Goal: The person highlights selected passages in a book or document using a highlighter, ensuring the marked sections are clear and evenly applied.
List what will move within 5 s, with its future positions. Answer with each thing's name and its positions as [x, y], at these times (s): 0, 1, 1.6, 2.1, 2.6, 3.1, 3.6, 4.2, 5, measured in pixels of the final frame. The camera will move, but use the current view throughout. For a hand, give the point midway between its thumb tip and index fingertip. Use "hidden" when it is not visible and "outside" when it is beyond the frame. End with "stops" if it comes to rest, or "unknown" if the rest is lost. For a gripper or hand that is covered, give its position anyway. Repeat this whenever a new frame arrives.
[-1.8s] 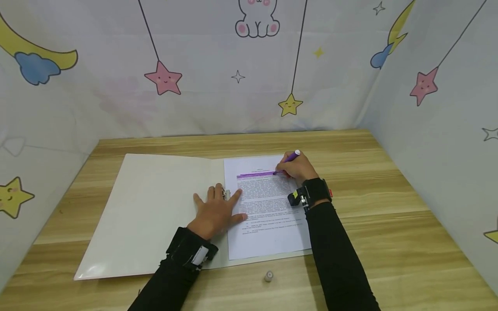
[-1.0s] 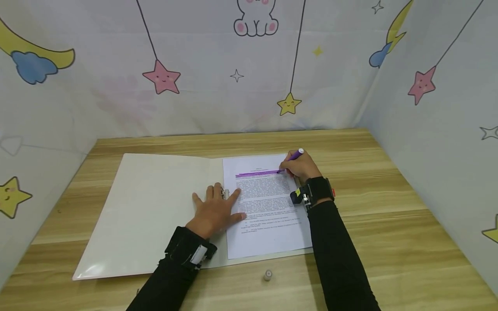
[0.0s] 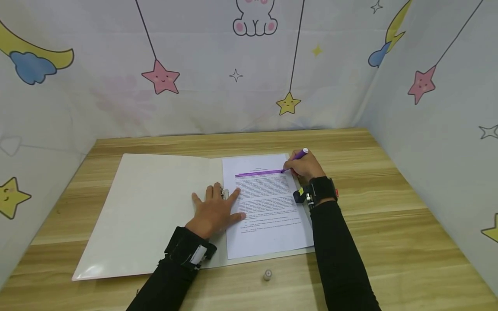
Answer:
purple highlighter pen: [296, 160] [292, 151] [249, 167] [247, 168] [247, 168] [251, 168] [253, 167] [254, 167] [258, 166]
right hand: [283, 166] [275, 156] [236, 171] [235, 172] [236, 173] [239, 172] [241, 172] [243, 172] [247, 171]

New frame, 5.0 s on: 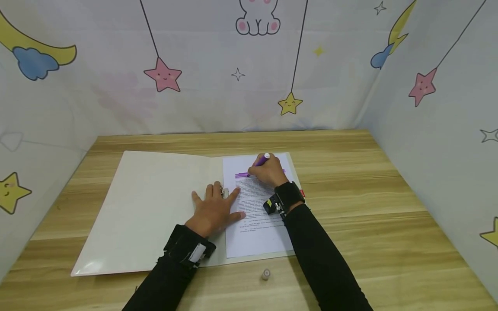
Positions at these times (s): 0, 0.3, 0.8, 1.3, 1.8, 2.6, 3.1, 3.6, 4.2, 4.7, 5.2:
purple highlighter pen: [258, 165] [261, 165] [263, 165] [265, 164] [267, 164] [271, 163] [276, 162] [278, 161] [283, 161] [285, 161] [288, 160]
right hand: [248, 171] [250, 170] [252, 170] [254, 170] [257, 170] [261, 169] [265, 168] [267, 168] [271, 168] [274, 168] [277, 168]

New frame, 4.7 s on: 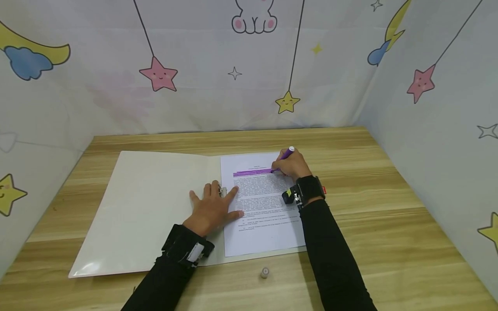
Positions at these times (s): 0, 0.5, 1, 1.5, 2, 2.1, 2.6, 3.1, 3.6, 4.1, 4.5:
purple highlighter pen: [282, 160] [286, 159] [289, 159] [294, 159] [302, 154] [297, 152] [249, 165] stops
right hand: [272, 167] [275, 167] [279, 167] [282, 166] [283, 160] [278, 158] [236, 169] [234, 171] [234, 173] [236, 172] [238, 172]

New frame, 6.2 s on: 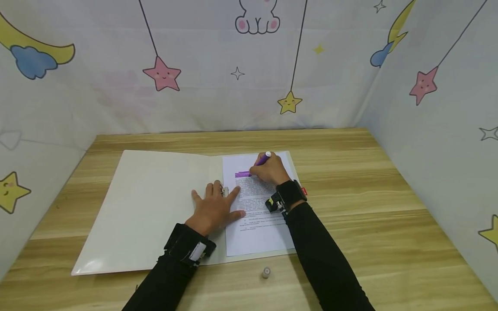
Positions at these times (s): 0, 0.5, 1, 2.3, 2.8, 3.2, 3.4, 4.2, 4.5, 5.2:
purple highlighter pen: [260, 164] [262, 163] [266, 163] [272, 163] [274, 162] [278, 162] [278, 162] [284, 155] [261, 162] [250, 166]
right hand: [250, 170] [252, 170] [256, 170] [262, 169] [265, 169] [267, 169] [268, 169] [267, 162] [245, 167] [237, 171]

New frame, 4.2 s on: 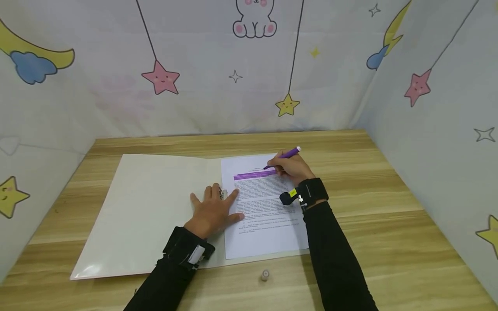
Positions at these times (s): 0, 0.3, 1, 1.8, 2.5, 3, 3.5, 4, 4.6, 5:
purple highlighter pen: [282, 157] [259, 164] [248, 168] [245, 172] [246, 172] [249, 172] [250, 171] [252, 171] stops
right hand: [265, 164] [243, 169] [235, 173] [234, 178] [236, 178] [238, 178] [240, 177] [242, 177] stops

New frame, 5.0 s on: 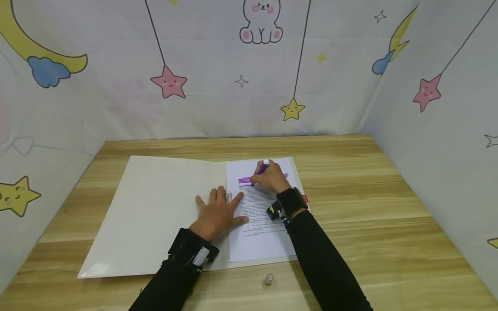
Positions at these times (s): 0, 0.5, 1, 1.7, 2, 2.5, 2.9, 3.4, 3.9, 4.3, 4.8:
purple highlighter pen: [260, 173] [263, 172] [265, 172] [268, 171] [268, 171] [272, 170] [274, 169] [277, 170] [279, 170] [283, 169] [284, 168]
right hand: [251, 180] [253, 179] [255, 179] [258, 178] [260, 178] [262, 177] [264, 177] [267, 177] [270, 176] [273, 176] [275, 176]

